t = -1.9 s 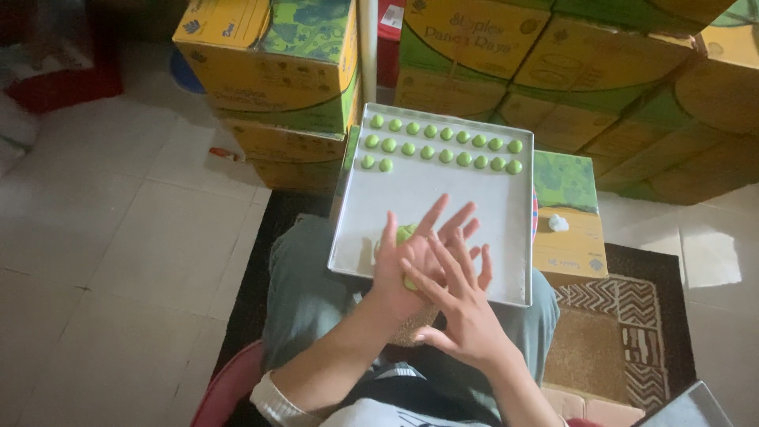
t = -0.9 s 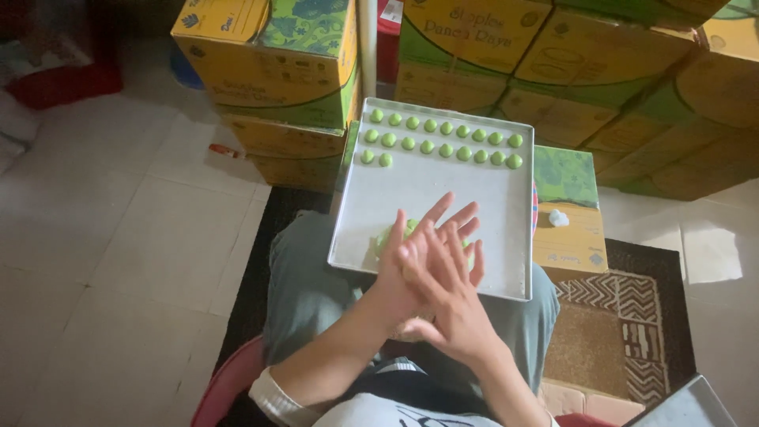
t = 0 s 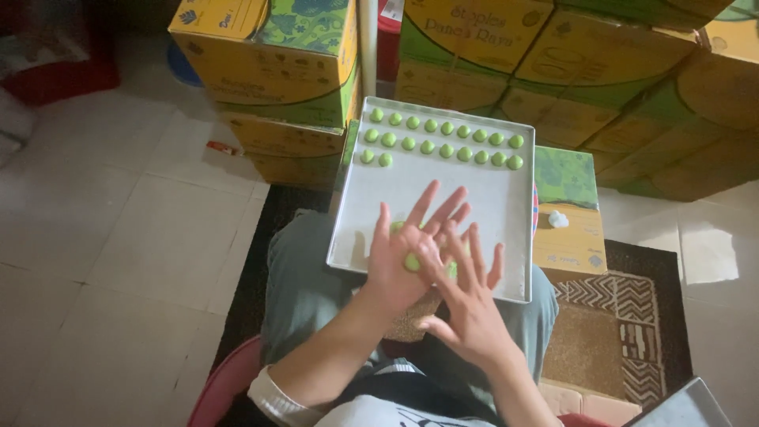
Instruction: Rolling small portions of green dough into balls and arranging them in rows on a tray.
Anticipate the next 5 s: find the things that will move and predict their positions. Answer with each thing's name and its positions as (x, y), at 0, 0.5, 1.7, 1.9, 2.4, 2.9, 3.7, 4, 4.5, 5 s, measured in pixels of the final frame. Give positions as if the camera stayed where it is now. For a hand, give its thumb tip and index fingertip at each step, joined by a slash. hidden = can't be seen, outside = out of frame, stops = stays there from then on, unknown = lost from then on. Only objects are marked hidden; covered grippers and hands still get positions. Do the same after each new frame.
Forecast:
green dough ball: (413, 262) (416, 265) (413, 259) (408, 257) (409, 266) (421, 275) (404, 280) (413, 271) (402, 280) (416, 269)
left hand: (381, 200)/(439, 182) (397, 209)/(447, 192) (390, 206)/(443, 187) (371, 198)/(438, 179) (377, 199)/(443, 185) (392, 212)/(456, 198) (370, 202)/(420, 181) (383, 208)/(440, 187) (364, 199)/(410, 178) (386, 207)/(440, 192)
right hand: (415, 325)/(420, 245) (410, 313)/(414, 238) (412, 308)/(414, 235) (413, 313)/(414, 237) (411, 331)/(407, 250) (420, 332)/(421, 252) (413, 353)/(405, 285) (423, 324)/(425, 243) (411, 358)/(402, 287) (429, 315)/(431, 245)

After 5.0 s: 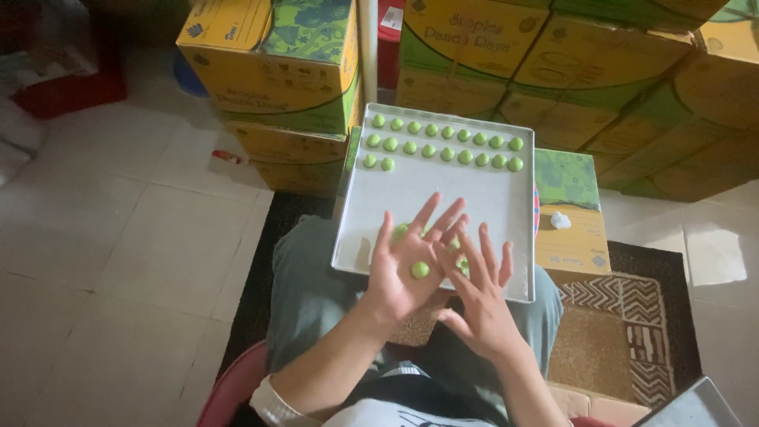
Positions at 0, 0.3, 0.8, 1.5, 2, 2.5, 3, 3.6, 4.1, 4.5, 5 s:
green dough ball: (419, 270) (421, 270) (410, 258) (406, 165) (406, 168) (413, 168) stops
green dough ball: hidden hidden hidden hidden hidden hidden hidden (488, 248) (516, 233) (478, 248) (454, 265)
left hand: (389, 211)/(441, 195) (391, 211)/(444, 198) (368, 211)/(411, 183) (302, 215)/(335, 179) (306, 215)/(336, 179) (338, 215)/(353, 192) (378, 229)/(395, 210) (384, 228)/(401, 210) (383, 226)/(399, 206) (388, 227)/(405, 208) (425, 225)/(463, 217)
right hand: (433, 316)/(434, 247) (428, 291)/(425, 265) (406, 271)/(413, 250) (404, 172)/(411, 161) (420, 180)/(418, 170) (465, 265)/(457, 233) (469, 254)/(463, 242) (485, 253)/(485, 237) (509, 238)/(517, 222) (476, 253)/(470, 238) (445, 272)/(473, 217)

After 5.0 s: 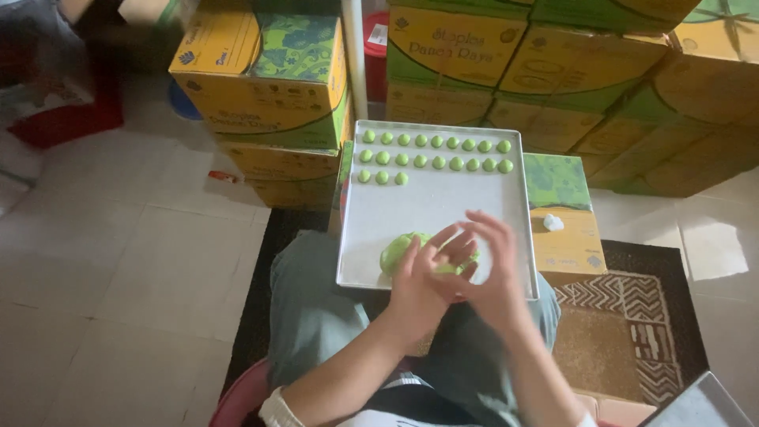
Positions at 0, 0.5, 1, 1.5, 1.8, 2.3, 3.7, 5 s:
green dough ball: (446, 272) (439, 278) (420, 269) hidden hidden hidden hidden (440, 260)
left hand: (415, 234)/(452, 224) (421, 226)/(445, 216) (416, 225)/(438, 212) (412, 210)/(461, 201) (423, 221)/(483, 204) (427, 210)/(454, 184) (429, 196)/(482, 186) (405, 193)/(461, 171)
right hand: (438, 279)/(462, 224) (433, 291)/(468, 211) (442, 284)/(429, 276) (418, 291)/(424, 213) (416, 281)/(431, 201) (403, 326)/(412, 226) (402, 313)/(417, 223) (438, 260)/(476, 194)

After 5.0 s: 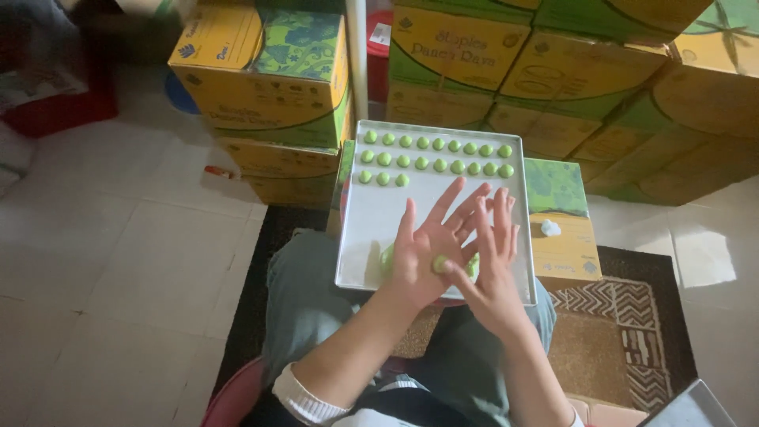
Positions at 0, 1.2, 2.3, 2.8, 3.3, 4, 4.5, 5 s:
green dough ball: (440, 264) (432, 274) (420, 265) (411, 264) (427, 261) (418, 258) stops
left hand: (407, 195)/(463, 175) (413, 207)/(464, 188) (392, 198)/(445, 179) (376, 192)/(421, 168) (399, 205)/(455, 184) (394, 200)/(445, 178) (383, 195)/(432, 170) (377, 197)/(439, 176)
right hand: (439, 264)/(478, 199) (425, 276)/(449, 219) (424, 304)/(419, 250) (417, 325)/(415, 262) (416, 300)/(428, 232) (411, 327)/(408, 256) (416, 319)/(418, 254) (436, 271)/(437, 236)

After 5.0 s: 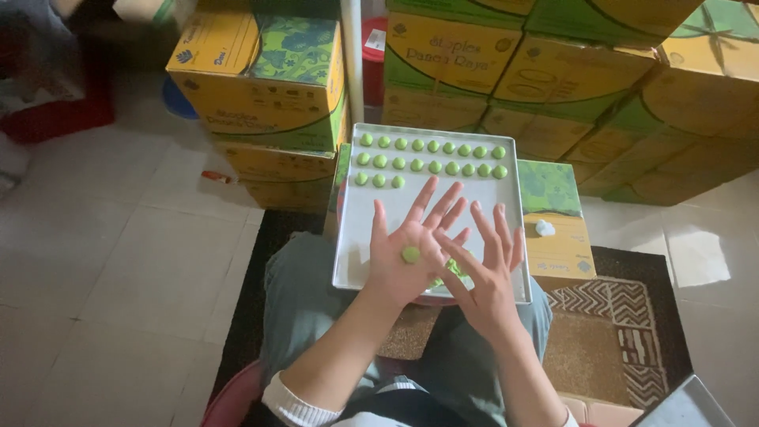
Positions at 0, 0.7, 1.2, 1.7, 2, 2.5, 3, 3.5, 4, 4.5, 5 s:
green dough ball: (410, 255) (417, 247) (417, 183) stops
green dough ball: hidden hidden hidden hidden hidden hidden hidden hidden (473, 263) (454, 271) (419, 272)
left hand: (374, 198)/(434, 177) (367, 201)/(412, 176) (268, 216)/(294, 184) (283, 213)/(308, 182) (294, 214)/(318, 186) (350, 224)/(374, 203) (354, 228)/(378, 210) (356, 228)/(378, 208) (388, 228)/(414, 211) (416, 231)/(446, 218) (404, 227)/(434, 214)
right hand: (433, 270)/(433, 236) (415, 259)/(416, 235) (421, 191)/(417, 178) (429, 200)/(423, 182) (464, 214)/(460, 191) (465, 262)/(458, 256) (474, 275)/(460, 253) (498, 261)/(500, 252) (475, 269)/(469, 256) (450, 280)/(454, 259) (448, 277)/(448, 228)

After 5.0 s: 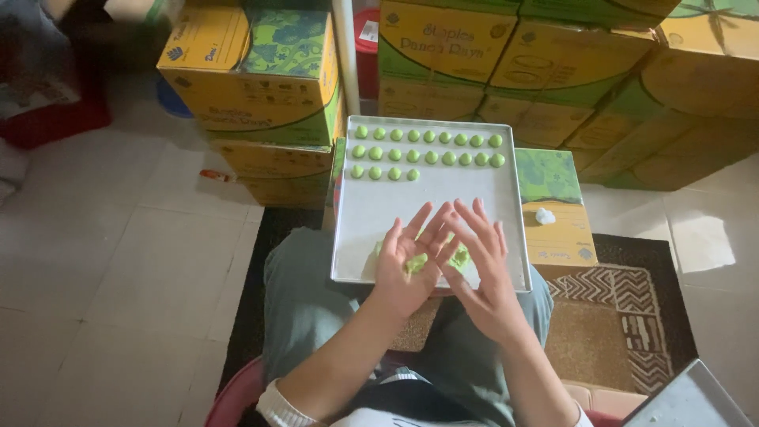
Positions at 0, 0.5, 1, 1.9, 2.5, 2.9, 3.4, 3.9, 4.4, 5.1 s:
left hand: (399, 218)/(429, 204) (422, 238)/(486, 227) (401, 197)/(457, 179) (435, 225)/(492, 220) (364, 198)/(422, 173) (366, 193)/(424, 171) (371, 198)/(430, 176) (375, 203)/(431, 181) (377, 198)/(429, 177) (376, 205)/(429, 181)
right hand: (444, 267)/(442, 217) (376, 336)/(363, 245) (411, 277)/(426, 192) (366, 354)/(338, 266) (462, 270)/(462, 173) (419, 314)/(408, 244) (428, 274)/(439, 211) (430, 267)/(447, 206) (401, 307)/(394, 250) (406, 325)/(405, 247)

